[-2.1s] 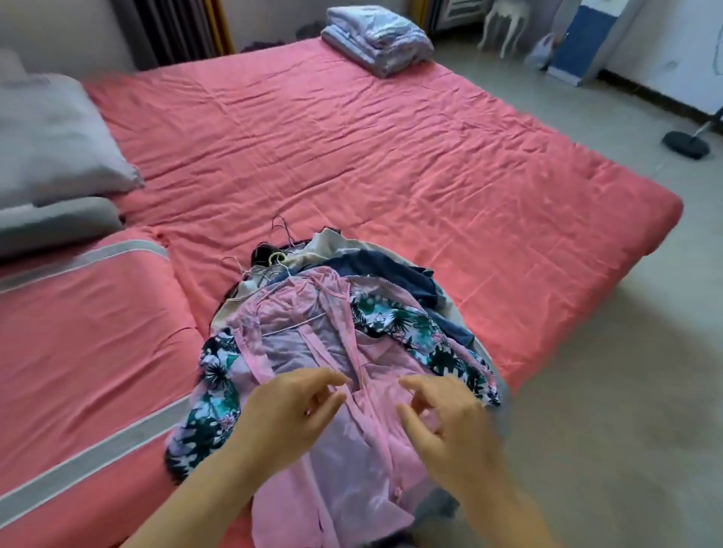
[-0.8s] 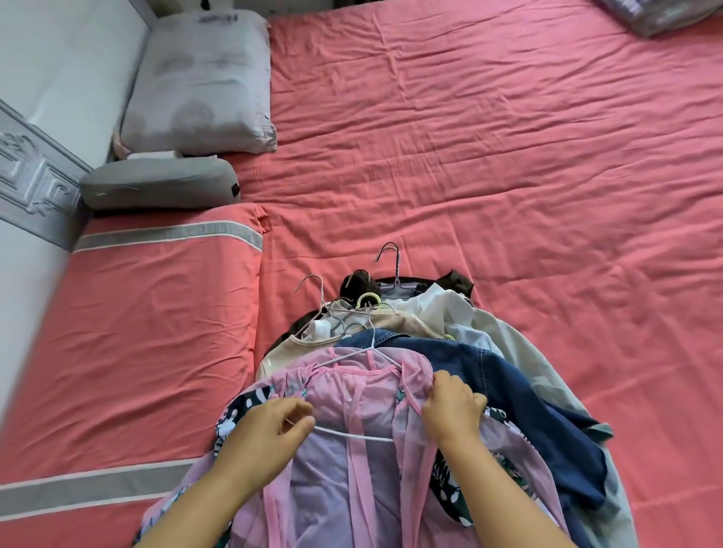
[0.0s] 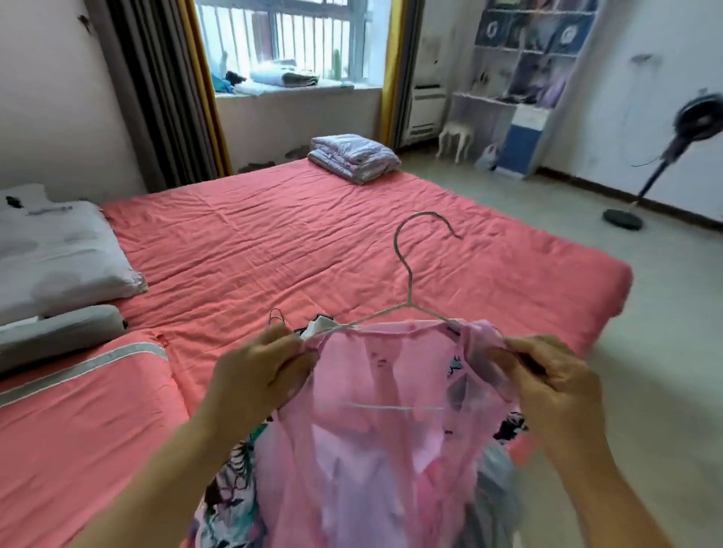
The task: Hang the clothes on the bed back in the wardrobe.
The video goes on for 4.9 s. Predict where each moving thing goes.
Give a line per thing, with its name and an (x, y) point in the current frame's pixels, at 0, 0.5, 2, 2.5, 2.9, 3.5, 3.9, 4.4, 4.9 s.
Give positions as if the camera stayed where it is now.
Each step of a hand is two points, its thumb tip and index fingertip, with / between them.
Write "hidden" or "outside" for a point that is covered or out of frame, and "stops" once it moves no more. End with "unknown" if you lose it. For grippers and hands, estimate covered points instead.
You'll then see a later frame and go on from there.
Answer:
pink jacket with patterned sleeves on a hanger: (373, 458) outside hidden hidden hidden hidden hidden hidden hidden
left hand: (317, 355)/(306, 357) outside unknown

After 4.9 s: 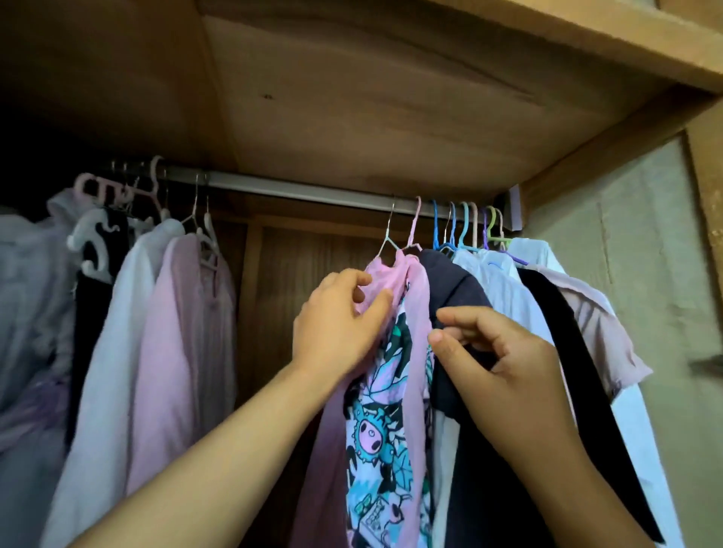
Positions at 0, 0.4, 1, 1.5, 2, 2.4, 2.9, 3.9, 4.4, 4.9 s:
left hand: (387, 288)/(373, 278) outside unknown
right hand: (433, 335)/(429, 318) outside unknown

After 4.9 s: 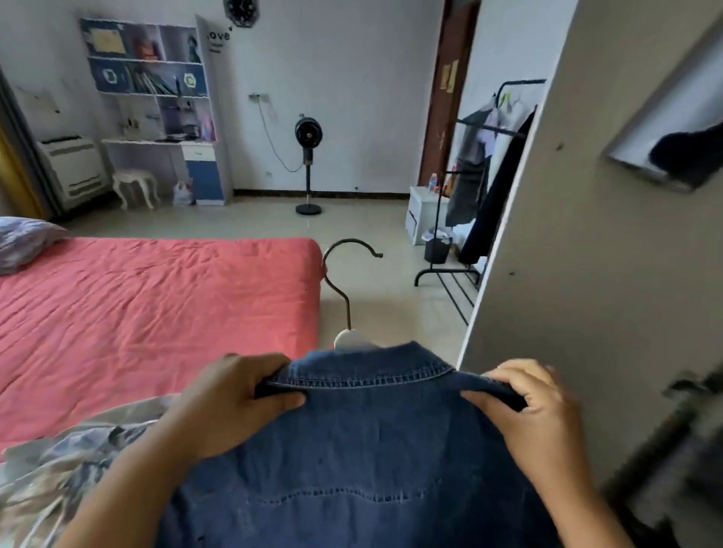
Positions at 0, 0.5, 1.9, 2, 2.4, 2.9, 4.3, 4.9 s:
blue denim jacket on a hanger: (361, 469) (573, 450) outside outside hidden hidden hidden hidden
left hand: (299, 398)/(275, 388) (573, 370)/(533, 351) unknown
right hand: (466, 389)/(473, 390) outside unknown

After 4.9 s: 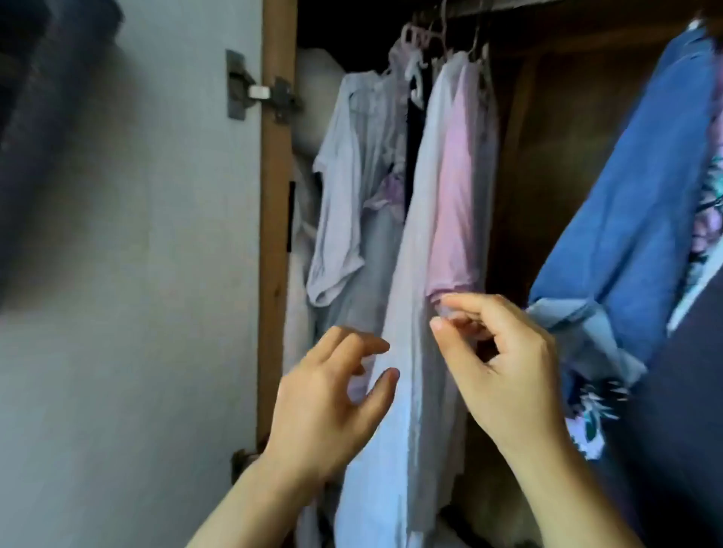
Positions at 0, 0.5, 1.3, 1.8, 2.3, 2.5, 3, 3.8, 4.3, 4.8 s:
left hand: (397, 370)/(392, 354) outside unknown
right hand: (446, 314)/(441, 299) outside unknown

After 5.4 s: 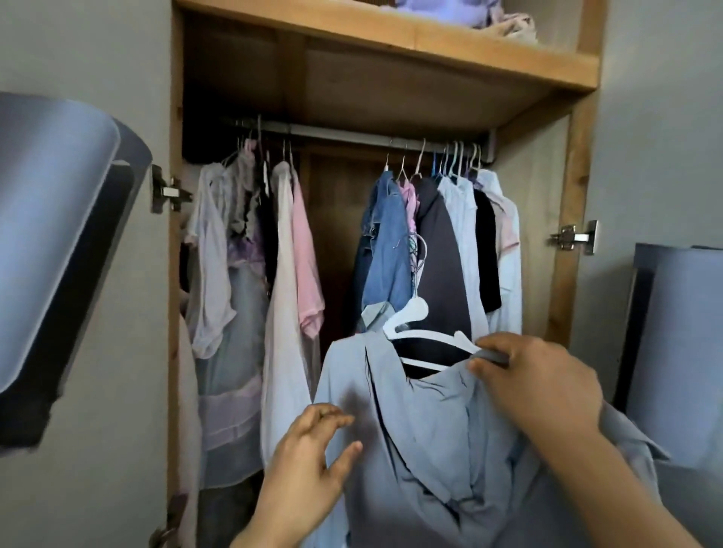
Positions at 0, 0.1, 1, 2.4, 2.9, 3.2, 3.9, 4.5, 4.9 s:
gray-blue hooded jacket on a hanger: (441, 463) (442, 431) (433, 285) (412, 232) (400, 236) (398, 239) (379, 265) (379, 265) hidden
left hand: (360, 446)/(358, 418) (367, 415)/(362, 394) (380, 219)/(381, 210) (383, 179)/(379, 163) (383, 187)/(380, 173) (381, 187)/(378, 172) (359, 199)/(355, 192) (332, 359)/(330, 354) outside
right hand: (471, 345)/(471, 333) (465, 309)/(461, 303) (436, 195)/(447, 190) (394, 177)/(398, 167) (383, 188)/(391, 189) (386, 193)/(386, 205) (388, 222)/(407, 184) (352, 336)/(358, 313) (228, 498)/(222, 492)

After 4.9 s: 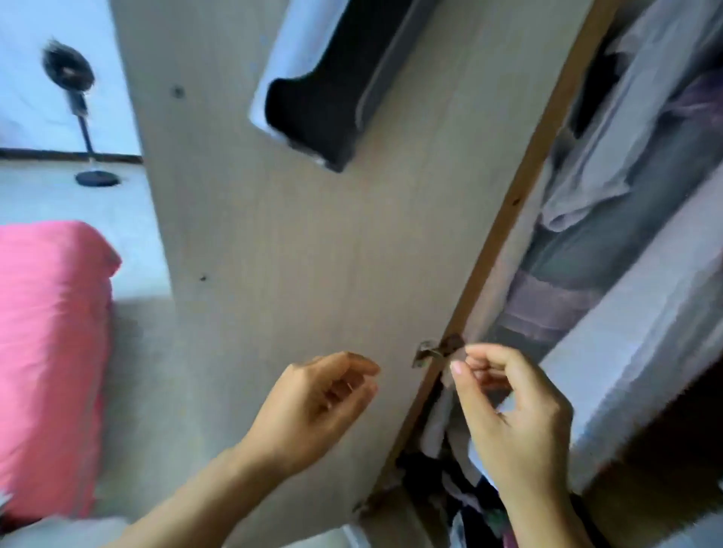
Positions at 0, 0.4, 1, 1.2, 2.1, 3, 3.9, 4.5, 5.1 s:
beige dress on a pink hanger: hidden outside outside outside outside outside outside outside (442, 508)
left hand: (379, 389)/(384, 383) outside unknown
right hand: (460, 363)/(462, 354) (71, 447)/(86, 433) outside outside outside outside outside outside outside

